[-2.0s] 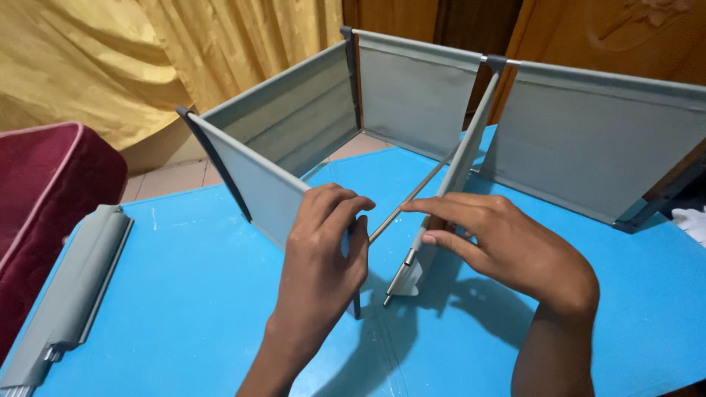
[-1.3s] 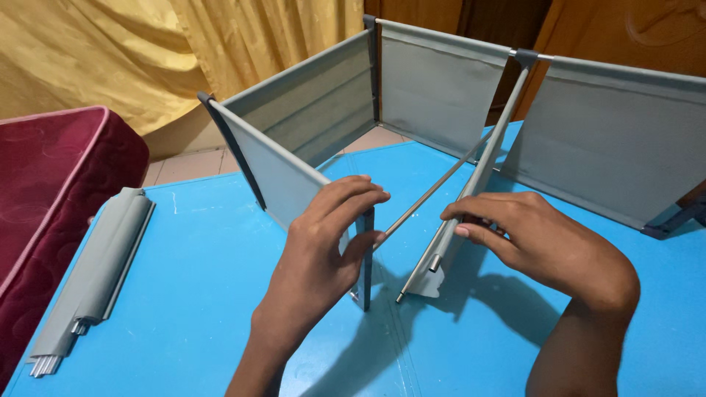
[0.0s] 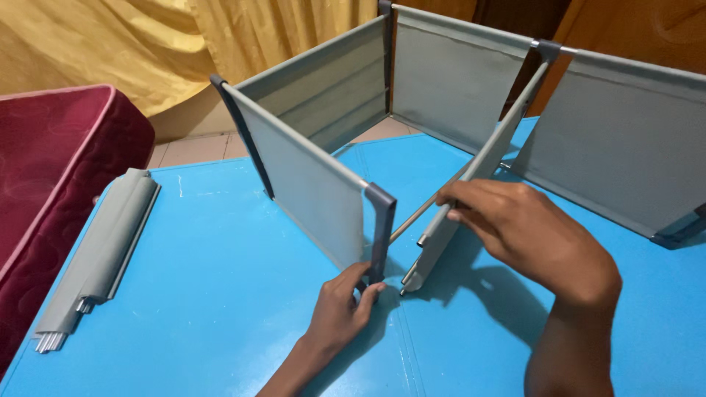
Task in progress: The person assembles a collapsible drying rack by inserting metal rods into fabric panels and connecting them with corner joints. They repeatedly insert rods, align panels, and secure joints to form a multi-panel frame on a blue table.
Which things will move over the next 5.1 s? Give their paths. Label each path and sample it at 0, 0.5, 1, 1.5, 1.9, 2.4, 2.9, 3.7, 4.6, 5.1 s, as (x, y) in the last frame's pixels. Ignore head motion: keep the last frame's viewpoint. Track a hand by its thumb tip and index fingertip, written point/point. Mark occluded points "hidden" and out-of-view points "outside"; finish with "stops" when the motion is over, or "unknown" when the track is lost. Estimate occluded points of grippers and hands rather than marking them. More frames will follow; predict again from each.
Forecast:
grey fabric sheet: (480, 171) (476, 172) (479, 177) (480, 178) (459, 215) (454, 221) (446, 222) (442, 228) (470, 194) (524, 148)
left hand: (383, 285)/(372, 266) (385, 284)/(378, 264) (396, 289)/(382, 268) (427, 252)/(423, 238) (424, 249)/(409, 243) (433, 249)/(418, 256) (432, 262)/(411, 269) (413, 272)/(409, 255) (442, 261)/(422, 243) (498, 191)/(490, 184)
right hand: (450, 218)/(441, 196) (444, 219)/(433, 201) (443, 230)/(425, 207) (446, 237)/(426, 210) (456, 216)/(432, 197) (454, 218)/(433, 201) (457, 217)/(439, 198) (457, 220)/(440, 204) (494, 138)/(486, 132) (544, 100)/(547, 77)

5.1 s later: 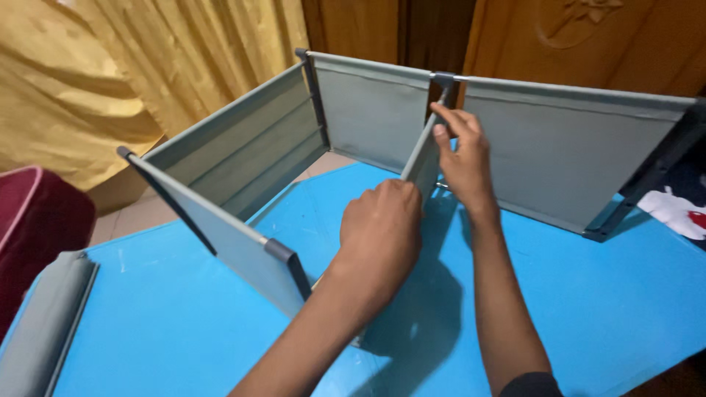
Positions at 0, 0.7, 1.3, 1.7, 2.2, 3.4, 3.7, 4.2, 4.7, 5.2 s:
grey fabric sheet: (421, 176) (409, 230) (394, 243) (393, 250) (377, 278) (362, 250) (323, 301) (291, 352) outside outside
metal rod: hidden hidden hidden hidden (440, 110) (408, 162) (397, 182) (396, 186) (389, 188) (369, 214)
left hand: (408, 218)/(401, 213) (417, 149)/(415, 146) (406, 161)/(405, 161) (394, 185)/(393, 185) (393, 198)/(391, 196) (344, 309)/(348, 270) (313, 347)/(319, 308) outside/(291, 341) outside outside/(104, 396)
right hand: (436, 127)/(434, 107) (443, 112)/(439, 95) (445, 93)/(436, 86) (439, 98)/(437, 87) (420, 128)/(410, 126) (398, 171)/(395, 176) (398, 169)/(395, 173) (397, 168)/(396, 176) (392, 173)/(392, 176) (364, 211)/(362, 204)

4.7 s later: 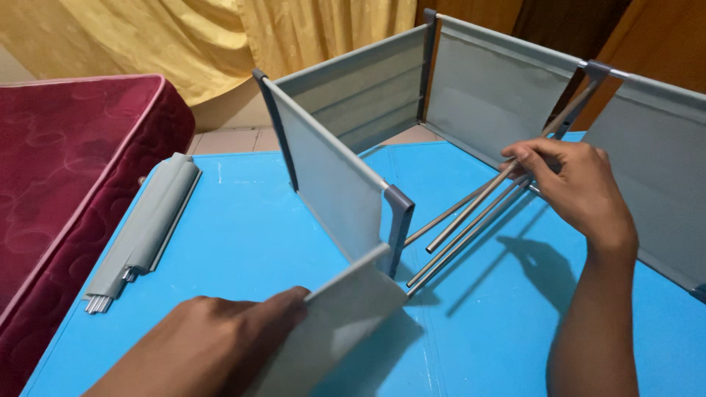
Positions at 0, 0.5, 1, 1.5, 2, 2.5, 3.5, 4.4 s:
grey fabric sheet: (331, 325) (244, 308) (211, 339) (208, 318) (230, 336) (213, 339) (238, 305) (238, 305)
rack frame with grey panels and dark joints: (333, 185) (333, 185) (333, 185) (333, 185) (333, 185) (333, 185) (322, 189) (356, 170)
metal rod: (513, 165) (495, 182) (478, 197) (478, 197) (478, 197) (478, 197) (478, 197) (504, 173)
left hand: (264, 341)/(296, 303) (219, 299)/(227, 267) (273, 299)/(271, 282) (259, 317)/(263, 273) (283, 334)/(268, 303) (291, 316)/(272, 286) (362, 305)/(357, 286) (439, 255)/(431, 232)
right hand: (520, 152)/(513, 156) (484, 180)/(480, 173) (312, 322)/(282, 266) (310, 276)/(295, 252) (323, 329)/(328, 287) (350, 353)/(341, 301) (404, 341)/(390, 284) (522, 145)/(505, 174)

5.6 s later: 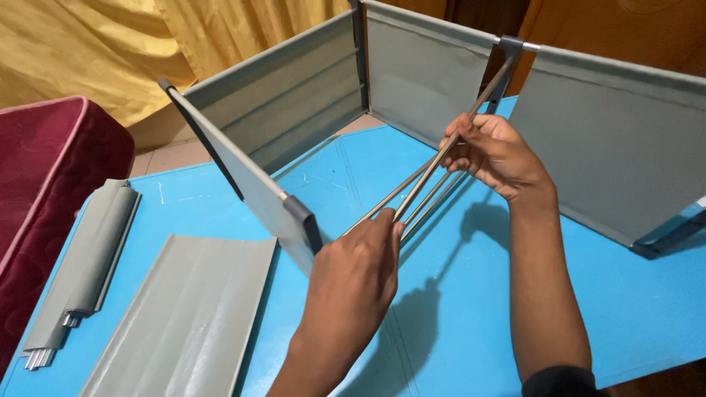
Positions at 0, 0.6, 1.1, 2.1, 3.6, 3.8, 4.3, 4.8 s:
rack frame with grey panels and dark joints: (254, 193) (254, 193) (223, 189) (220, 190) (216, 198) stops
metal rod: (403, 186) (403, 186) (403, 186) (377, 188) (385, 203) (382, 200) (388, 200) (394, 197)
metal rod: (443, 151) (439, 151) (406, 176) stops
left hand: (402, 229)/(390, 229) (376, 248)/(374, 205) (305, 274)/(275, 257) (301, 264)/(290, 252) (290, 283)/(305, 283) (289, 283)/(307, 285) (294, 283)/(315, 282) (286, 284)/(308, 281)
right hand: (464, 121)/(451, 137) (452, 146)/(445, 144) (429, 157)/(427, 159) (323, 250)/(331, 235) (310, 272)/(325, 261) (312, 277)/(304, 265) (317, 270)/(309, 267) (314, 274)/(319, 257)

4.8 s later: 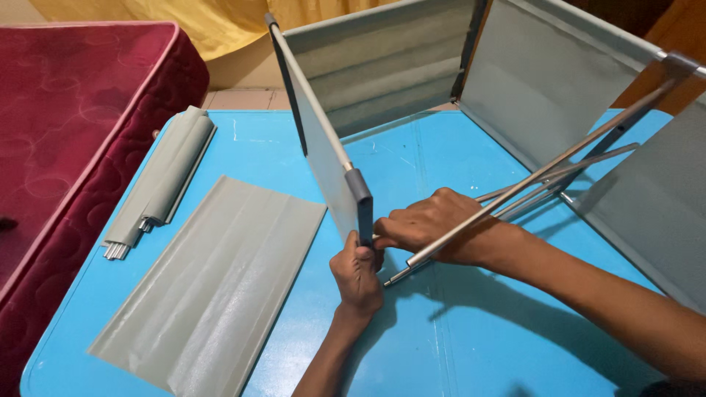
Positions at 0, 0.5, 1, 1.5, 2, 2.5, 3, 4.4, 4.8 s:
metal rod: (507, 190) (505, 188) (499, 188) (498, 194) (509, 194) (503, 191) (499, 189) (502, 182) (496, 176)
right hand: (387, 247)/(395, 232) (387, 234)/(384, 221) (382, 249)/(376, 235) (385, 241)/(387, 248) (388, 241)/(382, 237) (383, 247)/(402, 233) (384, 235)/(369, 217) (389, 240)/(381, 227) (385, 238)/(387, 234)

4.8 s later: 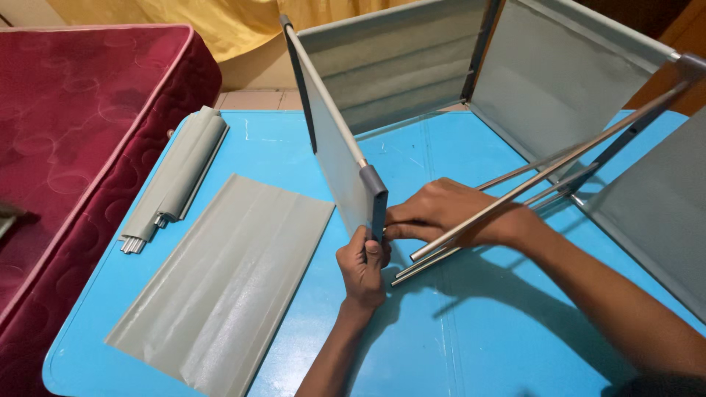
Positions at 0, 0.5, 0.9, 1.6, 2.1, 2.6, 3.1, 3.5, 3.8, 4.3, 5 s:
metal rod: (507, 176) (522, 190) (509, 183) (512, 190) (510, 188) (508, 190) (517, 192) (506, 192) stops
right hand: (394, 236)/(397, 232) (393, 232)/(387, 220) (396, 235)/(394, 234) (391, 234)/(390, 221) (393, 237)/(394, 240) (395, 234)/(386, 224) (393, 236)/(396, 236) (397, 235)/(398, 230) (392, 238)/(391, 222) (394, 240)/(395, 231) (396, 237)/(398, 230)

